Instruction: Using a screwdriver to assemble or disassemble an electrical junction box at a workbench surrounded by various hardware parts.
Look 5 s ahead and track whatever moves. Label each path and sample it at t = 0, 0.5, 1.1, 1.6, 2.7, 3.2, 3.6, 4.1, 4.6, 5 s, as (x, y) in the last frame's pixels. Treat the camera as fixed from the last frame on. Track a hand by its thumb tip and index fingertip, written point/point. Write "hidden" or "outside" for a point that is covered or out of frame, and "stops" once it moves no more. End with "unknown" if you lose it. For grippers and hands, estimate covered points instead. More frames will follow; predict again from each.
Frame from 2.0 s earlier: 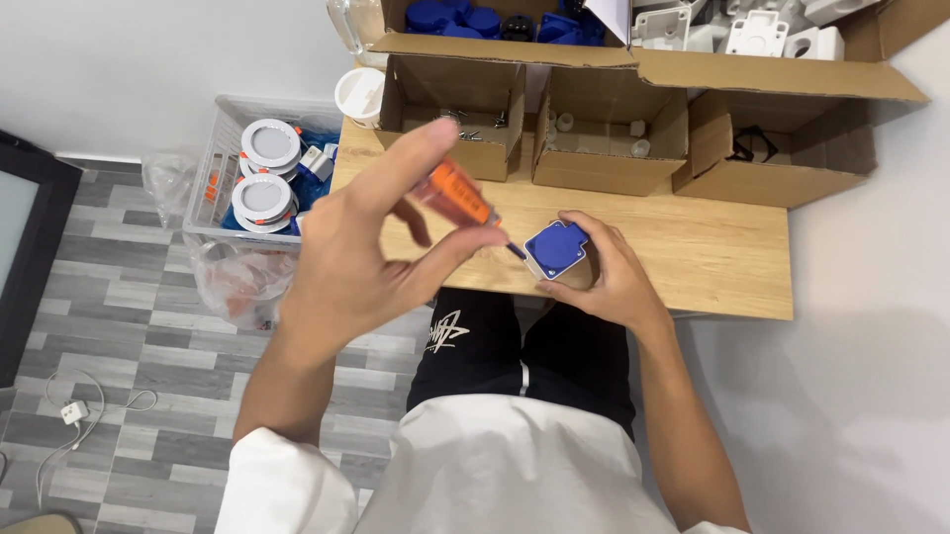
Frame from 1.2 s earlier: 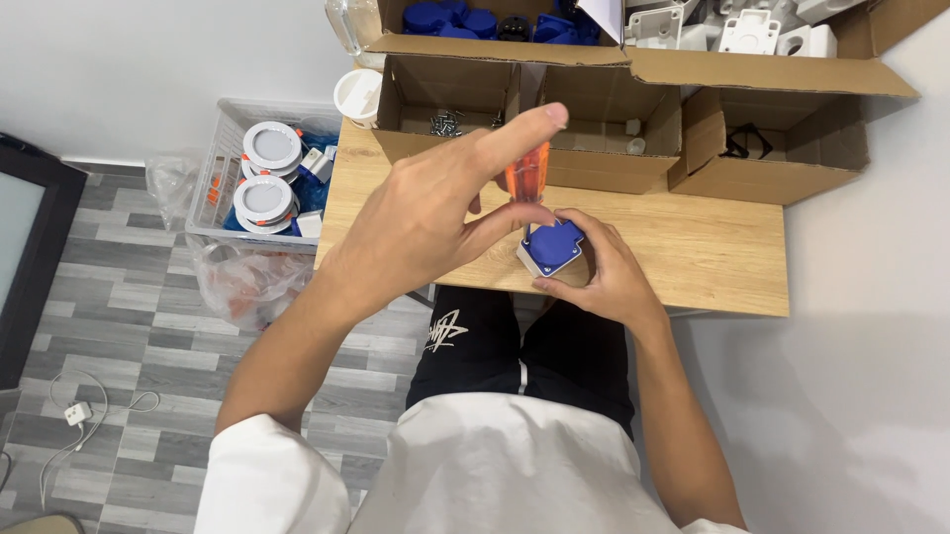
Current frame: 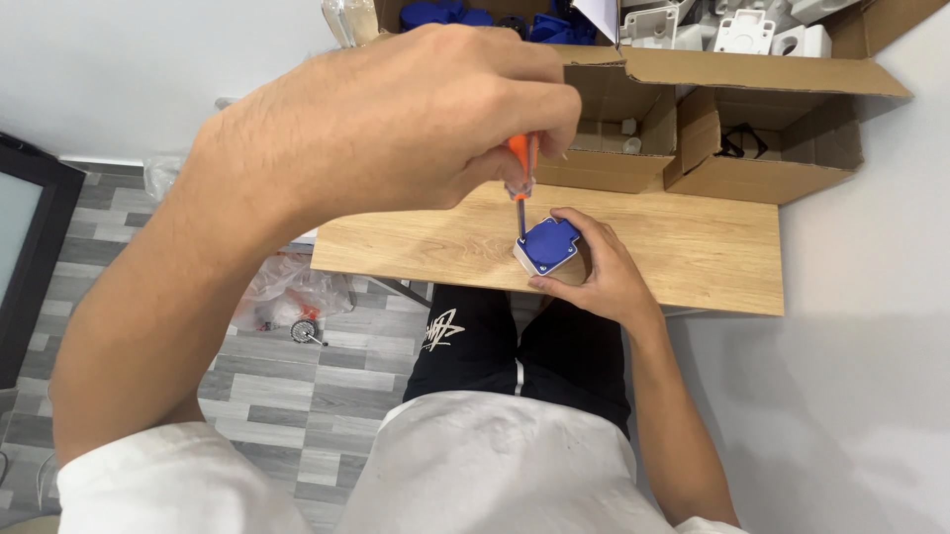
left hand: (489, 142)/(510, 161) (566, 126)/(502, 116) (506, 167)/(530, 176) (598, 139)/(530, 89) (569, 210)/(536, 102) (503, 150)/(517, 151) (470, 176)/(539, 173) (545, 170)/(537, 140) (469, 157)/(572, 180) (546, 175)/(528, 141)

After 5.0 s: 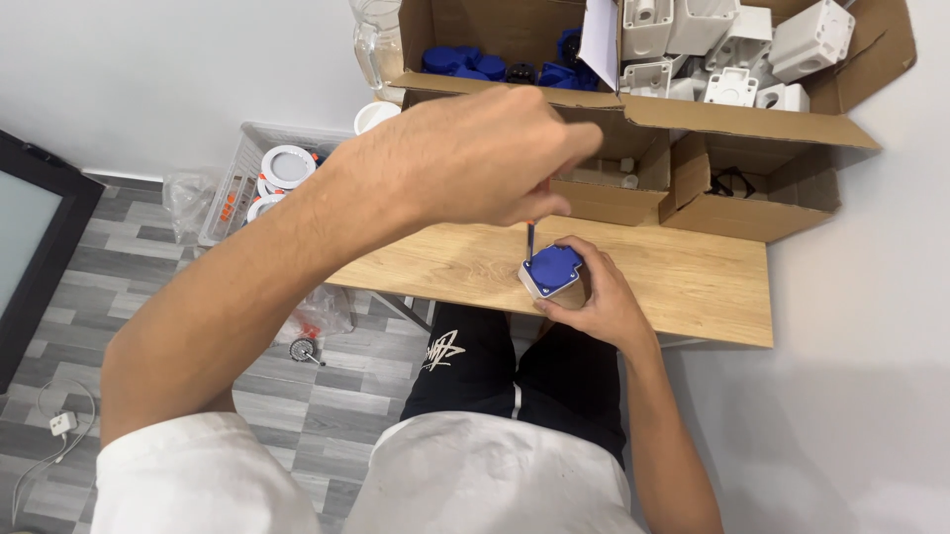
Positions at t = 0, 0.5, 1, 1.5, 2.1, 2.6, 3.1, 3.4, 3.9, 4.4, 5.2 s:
orange-handled screwdriver: (531, 225) (541, 210) (532, 222) (537, 206) (542, 203) (552, 183) (558, 187) (552, 181) (549, 191) (549, 176) (561, 172)
left hand: (551, 201)/(536, 171) (502, 187)/(558, 193) (537, 186)/(531, 187) (569, 240)/(571, 145) (539, 205)/(554, 191) (558, 185)/(587, 107) (561, 200)/(579, 131) (570, 211)/(567, 124) (543, 185)/(563, 119) (556, 199)/(553, 119) (545, 195)/(563, 145)

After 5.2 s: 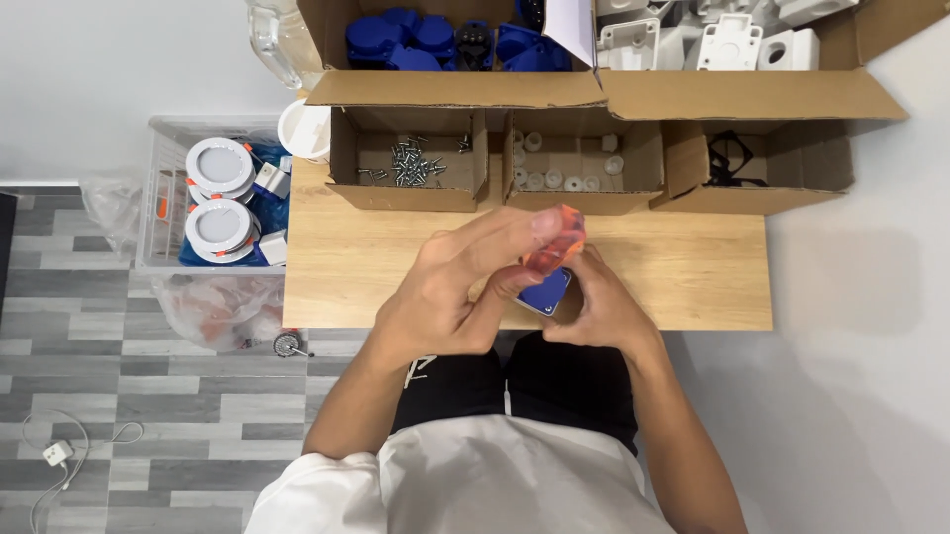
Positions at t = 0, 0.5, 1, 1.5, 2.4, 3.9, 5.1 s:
orange-handled screwdriver: (548, 255) (538, 258) (513, 293) (503, 314) (457, 250) (446, 232) (446, 232)
left hand: (528, 262)/(547, 221) (531, 276)/(522, 198) (532, 283)/(521, 241) (504, 298)/(526, 253) (465, 246)/(481, 236) (550, 316)/(553, 262) (547, 334)/(545, 260)
right hand: (546, 325)/(537, 259) (546, 319)/(534, 264) (545, 325)/(531, 248) (548, 320)/(532, 242) (525, 312)/(545, 241) (564, 320)/(563, 250) (542, 361)/(570, 248)

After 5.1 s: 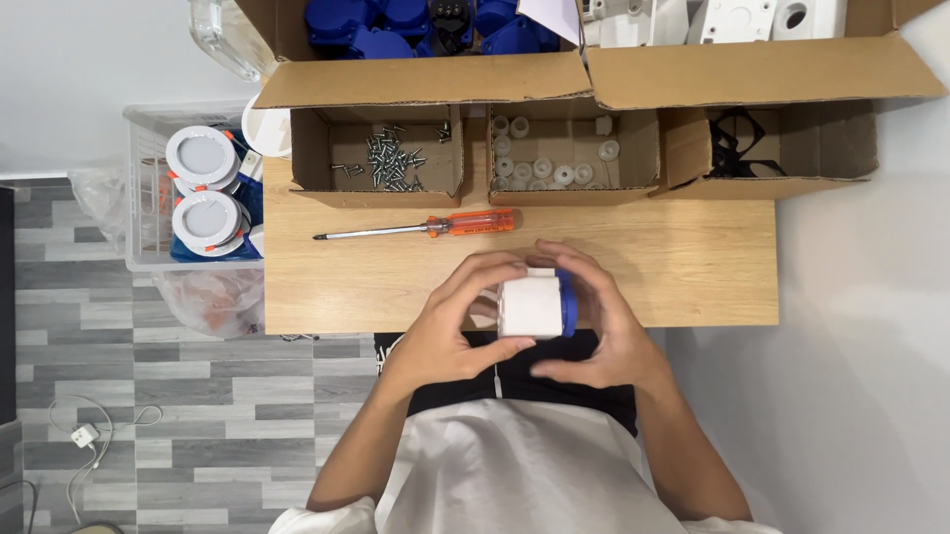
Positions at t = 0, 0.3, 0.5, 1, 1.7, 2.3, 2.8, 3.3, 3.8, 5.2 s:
white junction box with blue lid: (534, 304) (538, 306) (538, 307) (525, 305) (511, 297) (492, 321) (140, 230) (228, 221) (259, 206) hidden
left hand: (532, 345)/(528, 266) (531, 357)/(521, 270) (531, 360)/(513, 249) (527, 365)/(505, 261) (523, 351)/(497, 249) (501, 350)/(487, 255) (97, 246)/(105, 174) (222, 204)/(202, 217) (220, 199)/(218, 207) (497, 44)/(475, 29)
right hand: (529, 370)/(556, 253) (543, 329)/(550, 263) (536, 344)/(550, 273) (535, 348)/(555, 260) (526, 368)/(548, 263) (486, 346)/(497, 306) (519, 294)/(523, 282) (513, 293)/(519, 281) (517, 292)/(521, 283) (524, 299)/(529, 282)

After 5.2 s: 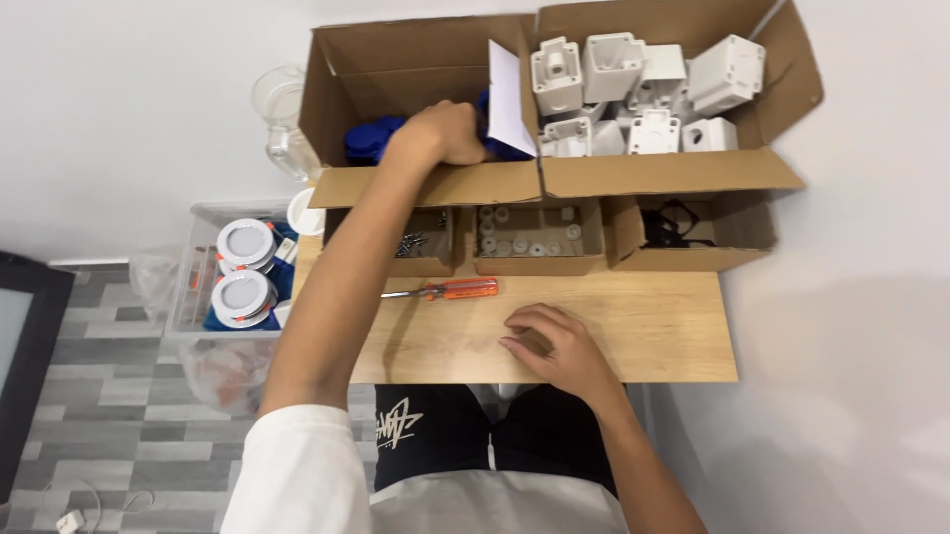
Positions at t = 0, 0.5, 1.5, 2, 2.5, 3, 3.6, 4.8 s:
blue socket cover with black core: hidden (456, 109) (513, 341) (521, 344) stops
black gasket: hidden hidden hidden hidden (716, 214) (545, 333) (490, 333) (493, 321)
left hand: (480, 151)/(466, 142) (466, 121)/(431, 91) (526, 365)/(524, 318) (531, 363)/(528, 316) (532, 361)/(526, 308) (517, 347)/(510, 306) (482, 321)/(485, 318) (486, 310)/(487, 304)
right hand: (503, 343)/(507, 329) (505, 344)/(508, 329) (690, 221)/(711, 222) (678, 214)/(695, 206) (737, 224)/(737, 220) (557, 339)/(558, 335) (620, 387)/(627, 380) (642, 408)/(637, 407)

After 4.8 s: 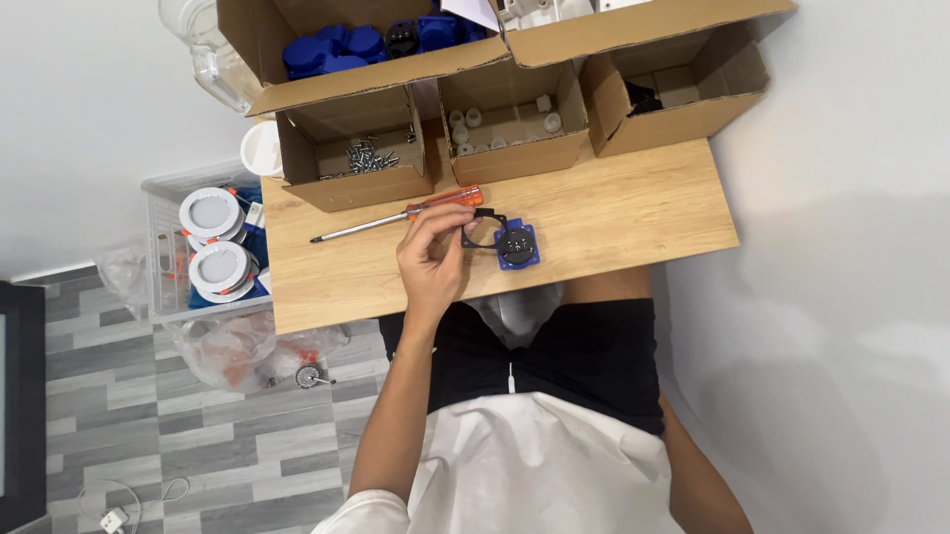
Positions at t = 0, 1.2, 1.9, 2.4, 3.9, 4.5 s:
black gasket: (482, 230) (493, 230) (507, 253) (514, 240) (511, 230) (512, 231)
left hand: (473, 220)/(472, 213) (487, 228)/(483, 218) (501, 246)/(496, 237) (498, 242)/(503, 234) stops
right hand: (643, 307)/(638, 308) (662, 321)/(657, 327) (530, 261)/(530, 257) (538, 248)/(531, 248) (528, 236)/(521, 235) (530, 236)/(523, 232)

